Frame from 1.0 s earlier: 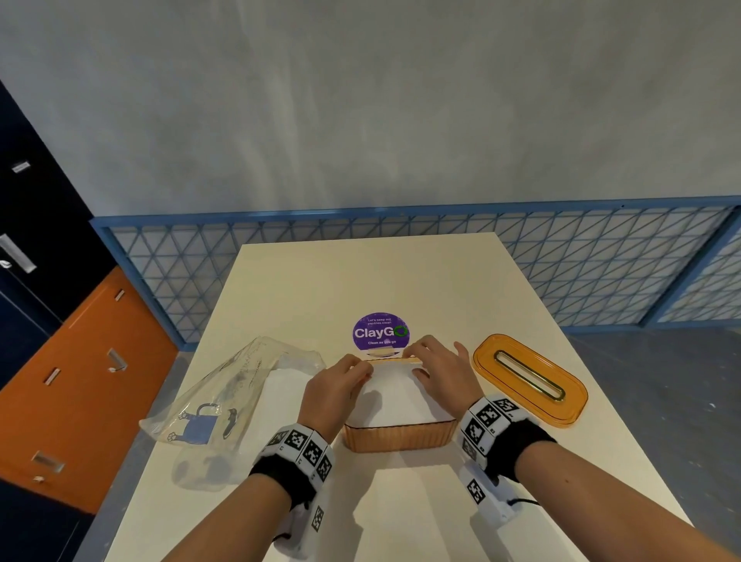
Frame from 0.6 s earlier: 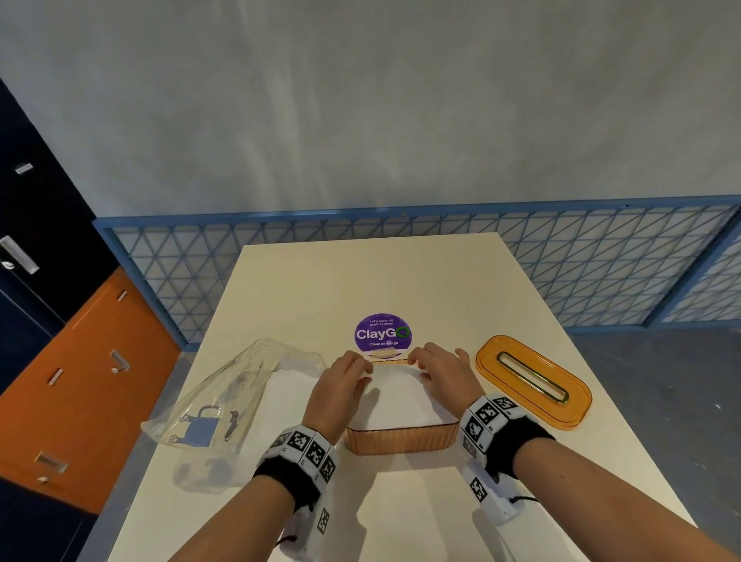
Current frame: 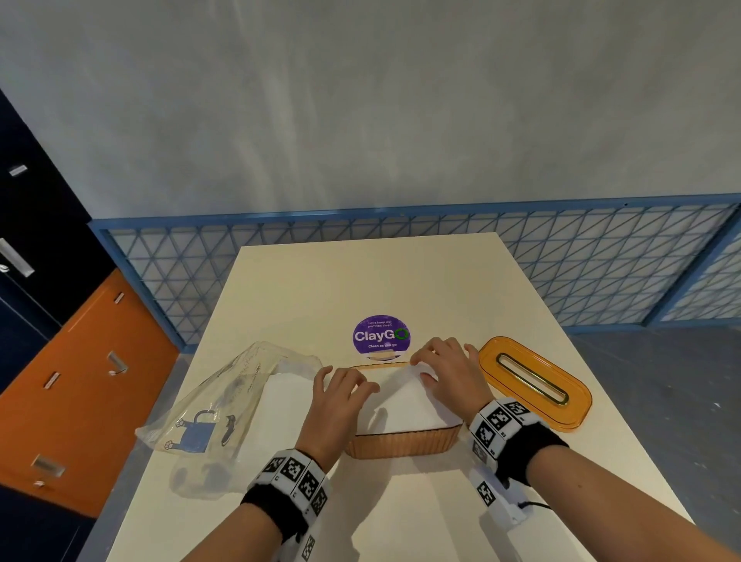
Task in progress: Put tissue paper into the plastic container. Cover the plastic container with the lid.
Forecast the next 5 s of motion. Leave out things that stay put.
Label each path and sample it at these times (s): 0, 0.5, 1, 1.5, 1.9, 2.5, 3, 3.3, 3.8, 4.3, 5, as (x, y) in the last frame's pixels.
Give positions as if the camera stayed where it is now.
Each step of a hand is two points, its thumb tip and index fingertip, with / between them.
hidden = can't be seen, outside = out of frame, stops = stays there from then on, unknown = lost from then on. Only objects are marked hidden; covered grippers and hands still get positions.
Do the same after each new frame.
left hand: (347, 415)/(374, 389) (365, 393)/(370, 381) (380, 391)/(378, 380) (357, 424)/(374, 379) (352, 420)/(374, 379) (375, 393)/(376, 391) (365, 382)/(371, 385) (360, 435)/(377, 398) (389, 426)/(397, 409) (426, 421)/(426, 390) (428, 422)/(427, 392)
right hand: (421, 369)/(412, 360) (415, 376)/(414, 377) (412, 386)/(410, 361) (432, 423)/(414, 371) (444, 416)/(414, 371) (430, 394)/(425, 387) (439, 388)/(437, 391) (430, 384)/(435, 372) (431, 382)/(433, 371) (495, 361)/(509, 335) (517, 414)/(538, 354)

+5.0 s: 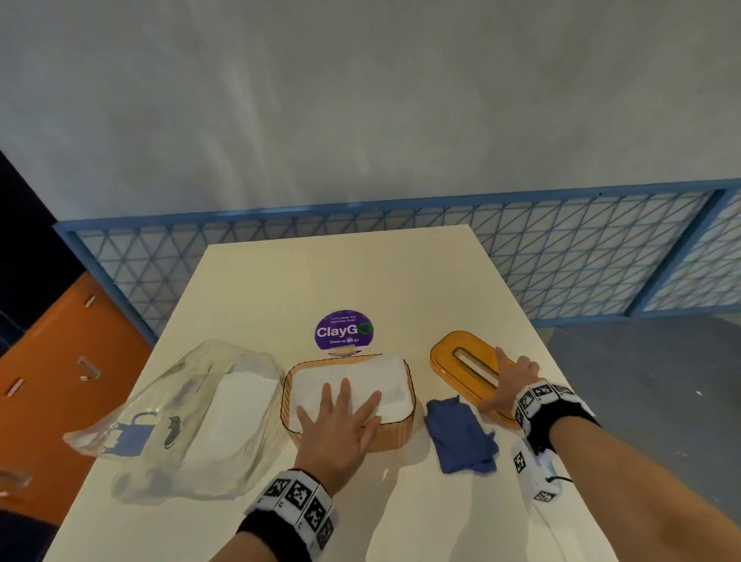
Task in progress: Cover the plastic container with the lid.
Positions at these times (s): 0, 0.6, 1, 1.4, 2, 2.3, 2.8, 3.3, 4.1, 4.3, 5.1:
white tissue paper stack: (351, 387) (335, 392) (335, 392) (335, 392) (325, 389) (327, 389) (342, 385) (341, 378) (339, 374) (339, 374) (341, 354)
orange slotted lid: (480, 372) (358, 371) (336, 386) (341, 389) (346, 393) (346, 393) (346, 393) (346, 393) (346, 393) (346, 393) (345, 376)
left hand: (375, 417)/(378, 386) (348, 417)/(356, 429) (275, 401)/(271, 381) (284, 397)/(290, 387) (317, 376)/(322, 365) (321, 376)/(325, 372) (316, 375)/(318, 378) (302, 372)/(300, 373) (294, 368)/(286, 377) (294, 365)/(285, 374) (308, 404)/(299, 352)
right hand: (475, 407)/(499, 344) (383, 416)/(365, 329) (363, 426)/(335, 343) (363, 431)/(344, 354) (328, 385)/(329, 375) (332, 382)/(333, 379) (364, 378)/(365, 373) (380, 363)/(382, 359) (396, 360)/(398, 369) (394, 360)/(396, 368) (385, 407)/(401, 340)

